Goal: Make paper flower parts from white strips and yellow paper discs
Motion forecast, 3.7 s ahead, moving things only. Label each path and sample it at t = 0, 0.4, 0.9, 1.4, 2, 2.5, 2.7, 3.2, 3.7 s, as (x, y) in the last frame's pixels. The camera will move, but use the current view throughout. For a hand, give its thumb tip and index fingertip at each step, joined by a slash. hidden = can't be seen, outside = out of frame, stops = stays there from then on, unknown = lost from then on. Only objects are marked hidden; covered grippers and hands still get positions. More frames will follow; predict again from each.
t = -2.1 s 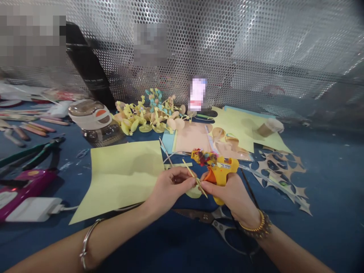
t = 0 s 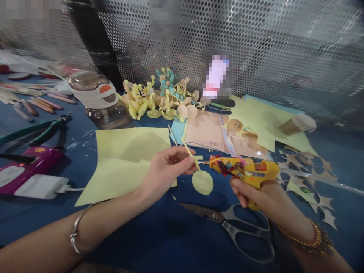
yellow hot glue gun: (250, 170) (250, 170) (250, 169) (328, 165) (310, 182) (284, 177) (264, 183) (260, 184) (260, 184)
thin yellow paper stem: (191, 155) (191, 155) (191, 155) (192, 158) (197, 162) (195, 160) stops
right hand: (230, 179)/(241, 201) (228, 179)/(244, 203) (228, 179)/(244, 203) (292, 172)/(276, 181) (291, 181)/(303, 201) (272, 178)/(282, 199) (274, 189)/(285, 208) (277, 169)/(277, 164) (313, 152)/(316, 143)

